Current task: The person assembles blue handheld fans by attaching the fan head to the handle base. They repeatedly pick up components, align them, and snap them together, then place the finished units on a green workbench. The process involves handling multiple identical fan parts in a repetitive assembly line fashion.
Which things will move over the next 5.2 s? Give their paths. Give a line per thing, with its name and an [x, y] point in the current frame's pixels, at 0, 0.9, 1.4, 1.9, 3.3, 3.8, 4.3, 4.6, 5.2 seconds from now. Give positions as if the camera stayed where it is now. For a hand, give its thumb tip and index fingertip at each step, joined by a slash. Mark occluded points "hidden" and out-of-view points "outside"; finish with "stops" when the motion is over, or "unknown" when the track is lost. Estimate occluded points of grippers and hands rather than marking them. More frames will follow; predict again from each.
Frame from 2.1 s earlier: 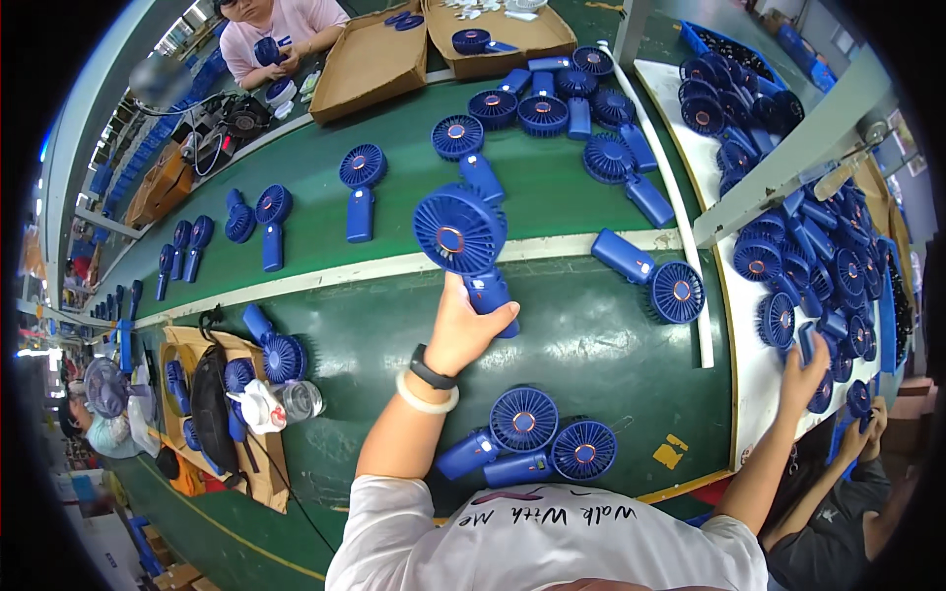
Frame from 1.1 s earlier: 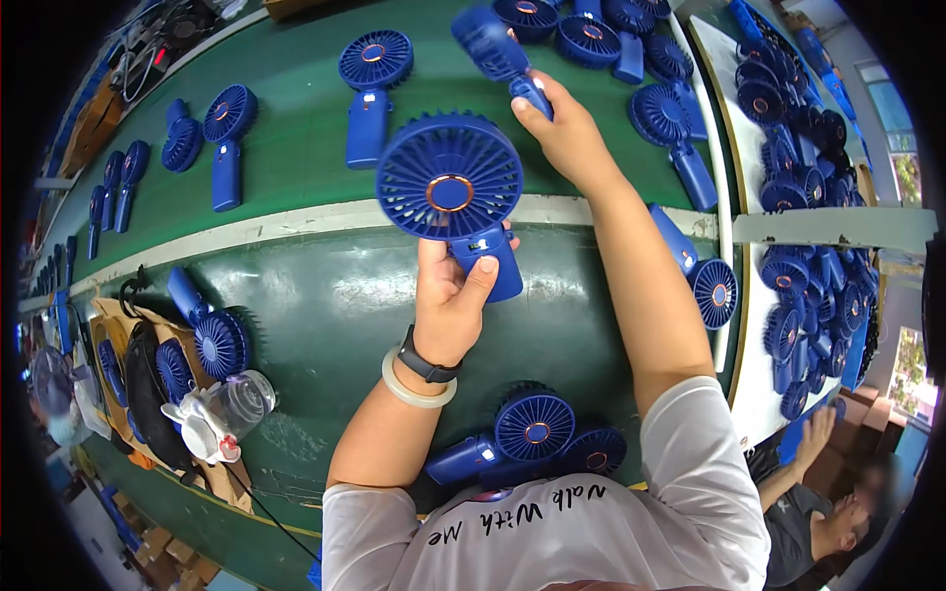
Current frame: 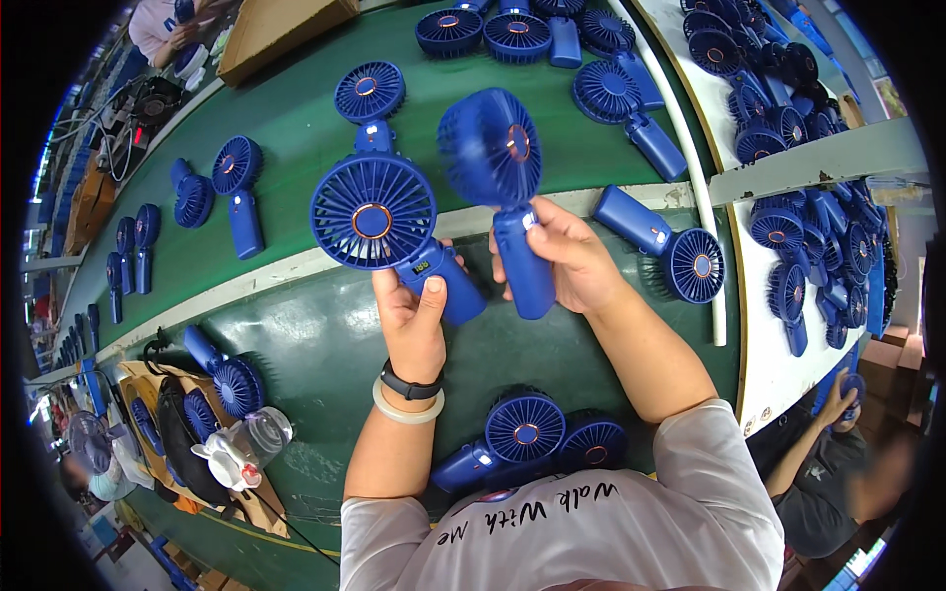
blue handheld fan: [393, 233] [358, 249] [340, 262] [344, 268] [471, 284] [764, 295] [867, 386] [855, 342] [834, 308]
blue handheld fan: [504, 189] [392, 202] [358, 215] [362, 218] [415, 224] [795, 324] [864, 367] [831, 342] hidden
blue handheld fan: [371, 106] [371, 106] [443, 115] [485, 175] [408, 153] [678, 250] [849, 346] hidden hidden
blue handheld fan: [239, 188] [239, 188] [239, 188] [239, 188] [239, 188] [391, 118] [412, 232] [507, 293] [511, 324]
left hand: [440, 276]/[408, 235] [453, 300]/[413, 234] [428, 306]/[386, 232] [431, 308]/[393, 226] [518, 320]/[507, 274] [431, 166]/[370, 146] [369, 286]/[418, 242] [427, 322]/[506, 283] [515, 362]/[499, 269]
right hand: [534, 225]/[500, 207] [467, 180]/[467, 156] [511, 133]/[448, 145] [497, 230]/[477, 194] [465, 337]/[453, 212] [757, 341]/[639, 232] [846, 372]/[824, 315] [845, 316]/[836, 308] [824, 310]/[829, 320]

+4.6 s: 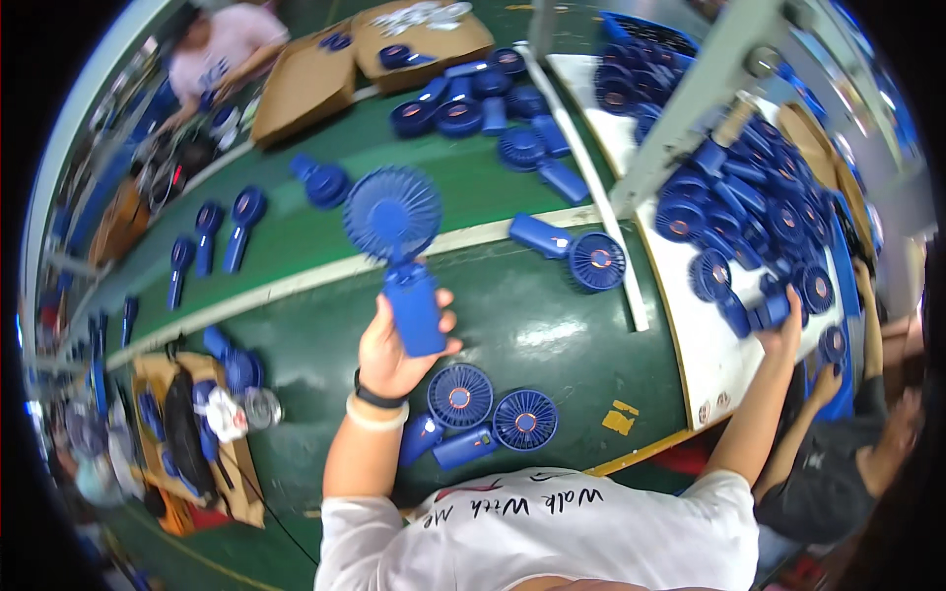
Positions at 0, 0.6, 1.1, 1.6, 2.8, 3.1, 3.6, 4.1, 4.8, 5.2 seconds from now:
blue handheld fan: [794, 297] [761, 274] [761, 274] [761, 274] hidden hidden hidden hidden hidden hidden
blue handheld fan: [401, 248] [392, 249] [364, 248] [365, 246] [387, 230] [376, 229] [358, 229] [364, 226] [340, 233] [341, 235]
blue handheld fan: [575, 253] [575, 253] [575, 253] [575, 253] [564, 277] [536, 233] [456, 185] [462, 197] [426, 33] [426, 33]
blue handheld fan: [321, 180] [321, 180] [321, 180] [321, 180] [321, 180] [321, 180] [321, 180] [321, 180] [321, 180] [422, 179]
left hand: [374, 293]/[424, 269] [422, 308]/[420, 262] [411, 290]/[401, 256] [415, 282]/[404, 250] [432, 266]/[420, 242] [422, 269]/[411, 243] [402, 266]/[394, 246] [402, 265]/[389, 245] [391, 269]/[377, 252] [387, 270]/[373, 253]
right hand: [787, 285]/[777, 282] [771, 292]/[786, 304] [566, 280]/[563, 254] [524, 296]/[543, 275] [591, 314]/[596, 287] [572, 270]/[525, 256] [497, 200]/[446, 211] [476, 221]/[458, 208] [418, 123]/[432, 101] [443, 185]/[432, 178]

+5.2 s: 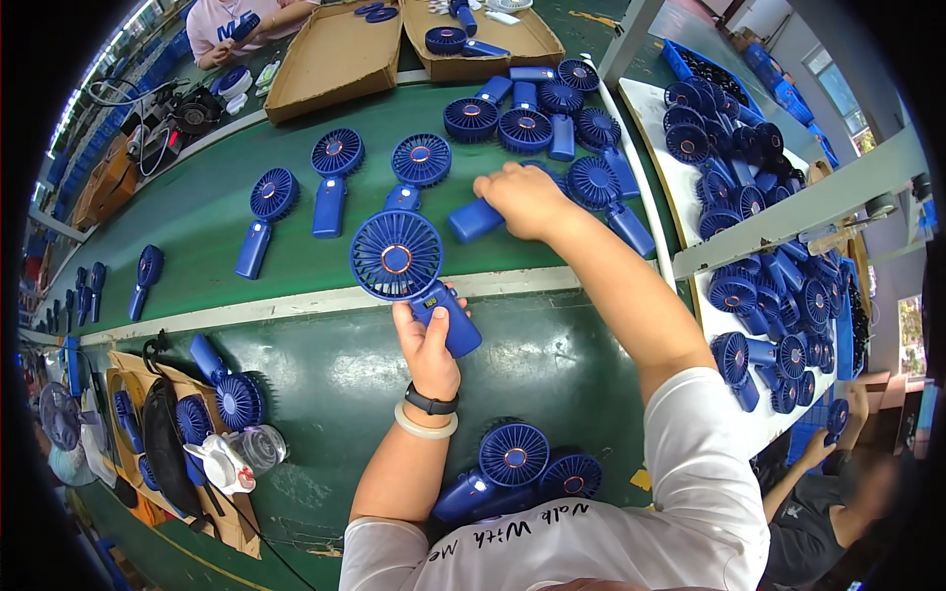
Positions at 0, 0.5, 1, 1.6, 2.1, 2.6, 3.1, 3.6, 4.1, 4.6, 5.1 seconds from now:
blue handheld fan: [411, 275] [401, 276] [408, 277] [422, 273] [435, 290] [437, 294] [433, 287] [410, 290] [414, 288] [422, 293] [612, 319]
blue handheld fan: [503, 207] [529, 287] [531, 263] [538, 259] [539, 258] [543, 261] [465, 249] [437, 247] [446, 253] [456, 254] [591, 265]
blue handheld fan: [417, 171] [417, 171] [417, 171] [417, 171] [417, 171] [417, 171] [512, 175] [536, 233] [535, 248] [533, 247] [542, 243]
left hand: [440, 308]/[423, 282] [431, 308]/[416, 283] [438, 309]/[424, 282] [485, 324]/[447, 282] [502, 346]/[483, 315] [506, 352]/[486, 293] [497, 346]/[470, 282] [469, 338]/[437, 272] [470, 342]/[447, 274] [485, 355]/[464, 281] [570, 412]/[557, 310]
right hand: [506, 209]/[494, 197] [614, 298]/[606, 285] [531, 351]/[522, 297] [542, 296]/[526, 275] [535, 299]/[529, 273] [532, 298]/[529, 266] [529, 213]/[545, 178] [595, 246]/[532, 253] [542, 297]/[531, 271] [537, 291]/[534, 255] [595, 368]/[559, 299]

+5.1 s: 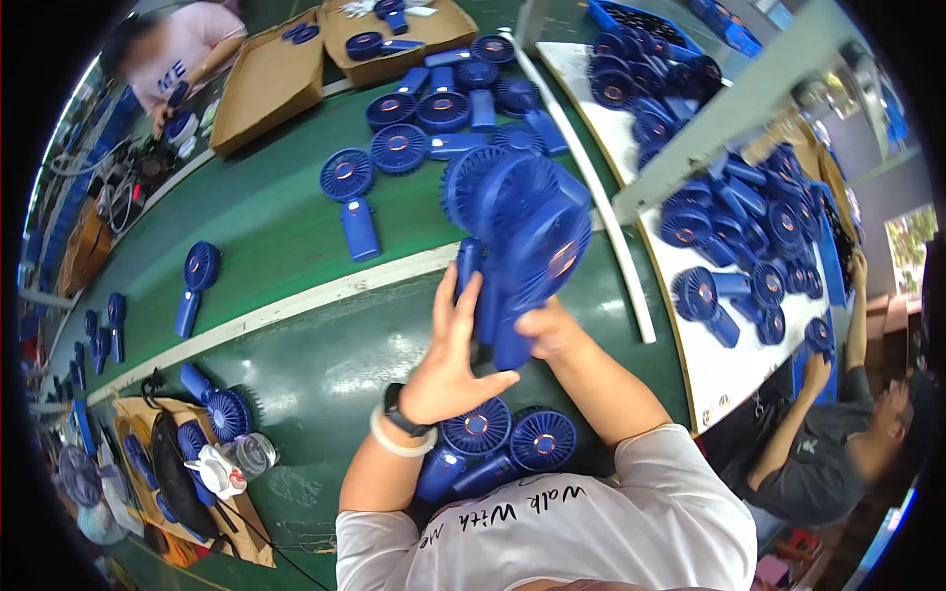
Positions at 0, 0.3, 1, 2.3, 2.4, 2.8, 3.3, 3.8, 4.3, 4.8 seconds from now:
blue handheld fan: [537, 270] [700, 318] [803, 297] hidden hidden hidden hidden hidden hidden hidden
blue handheld fan: [507, 222] [667, 286] [779, 306] hidden hidden hidden hidden hidden hidden hidden
blue handheld fan: [471, 214] [690, 304] [792, 301] hidden hidden hidden hidden hidden hidden hidden
blue handheld fan: [418, 148] [418, 148] [418, 148] [418, 148] [418, 148] [410, 149] [424, 175] [425, 214] [430, 210] [417, 218]
blue handheld fan: [350, 195] [350, 194] [343, 218] [389, 256] [387, 259] [363, 260] [357, 261] [324, 263] [333, 270] [346, 265]
left hand: [517, 371]/[476, 272] [383, 232]/[330, 223] [317, 244]/[345, 240] [428, 283]/[408, 254] [423, 288]/[405, 258] [414, 289]/[400, 260] [407, 289]/[393, 260] [417, 294]/[391, 277] [425, 310]/[399, 263] [430, 314]/[400, 254]
right hand: [522, 320]/[484, 261] [713, 347]/[626, 279] [795, 309]/[781, 291] [647, 368]/[629, 341] [589, 364]/[572, 339] [448, 152]/[439, 127] [475, 179]/[424, 192] [436, 252]/[426, 233] [434, 250]/[427, 226] [425, 261]/[413, 234]

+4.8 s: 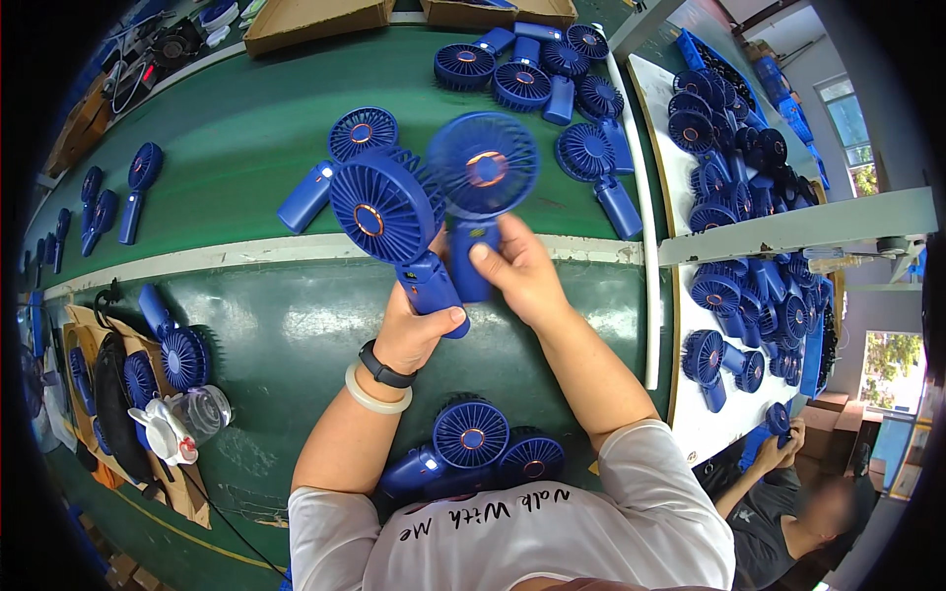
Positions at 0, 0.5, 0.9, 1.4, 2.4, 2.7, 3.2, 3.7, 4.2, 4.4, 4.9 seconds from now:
blue handheld fan: [479, 195] [436, 193] [427, 190] [420, 193] [421, 197] [484, 192] [459, 192] [419, 208] [615, 288] [697, 356] [741, 391]
blue handheld fan: [401, 233] [386, 229] [379, 232] [373, 232] [376, 243] [427, 235] [414, 238] [375, 254] [647, 330] [714, 387] [750, 378]
blue handheld fan: [597, 171] [582, 159] [551, 166] [524, 187] [530, 175] [535, 169] [533, 178] [519, 185] [586, 263] [673, 331] hidden
blue handheld fan: [451, 445] [451, 445] [451, 445] [451, 445] [451, 445] [451, 445] [451, 445] [451, 445] [451, 445] [451, 445] [451, 401]
left hand: [464, 310]/[443, 228] [458, 302]/[437, 235] [455, 303]/[429, 231] [452, 302]/[426, 232] [464, 305]/[442, 236] [481, 315]/[470, 254] [478, 312]/[463, 241] [464, 320]/[434, 230] [541, 436]/[561, 335] [453, 468]/[475, 405] [439, 469]/[448, 415]
right hand: [475, 248]/[466, 210] [587, 202]/[614, 176] [610, 219]/[530, 190] [528, 235]/[512, 206] [513, 223]/[516, 189] [517, 227]/[515, 196] [522, 226]/[521, 193] [502, 230]/[504, 190] [651, 388]/[574, 296] [728, 409]/[664, 343] [745, 370]/[735, 367]

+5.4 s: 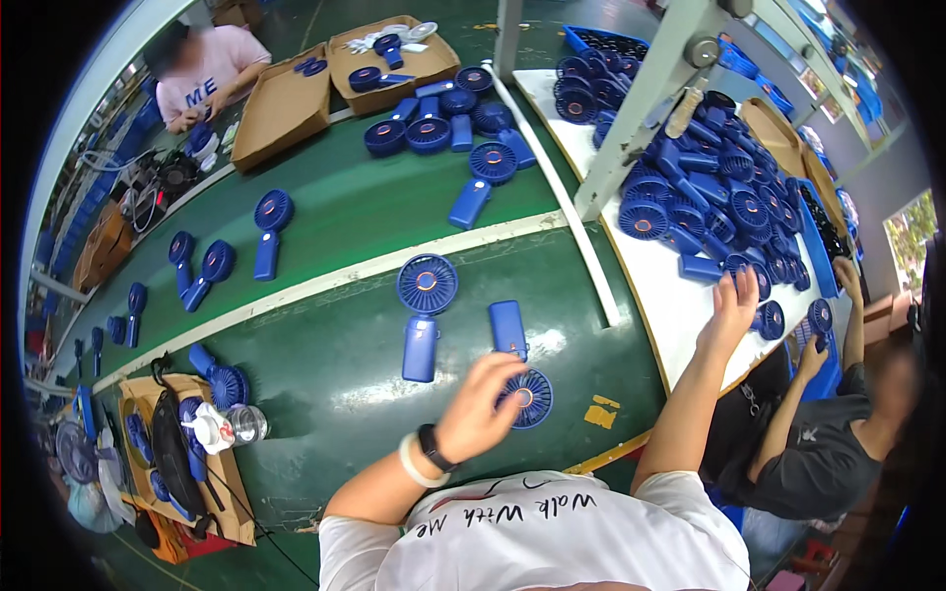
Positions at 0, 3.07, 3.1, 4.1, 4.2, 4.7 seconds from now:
blue handheld fan: [424, 309] [424, 309] [424, 309] [362, 307] [366, 305] [362, 317]
left hand: [518, 398]/[522, 360] [543, 357]/[550, 350] [536, 368]/[535, 353] [336, 358]/[380, 338] [347, 360]/[384, 337] [401, 350]/[378, 326]
right hand: [725, 277]/[747, 268] [899, 372]/[918, 335] [887, 343]/[914, 303] [490, 350]/[457, 337] [468, 389]/[435, 377] [530, 354]/[495, 339]

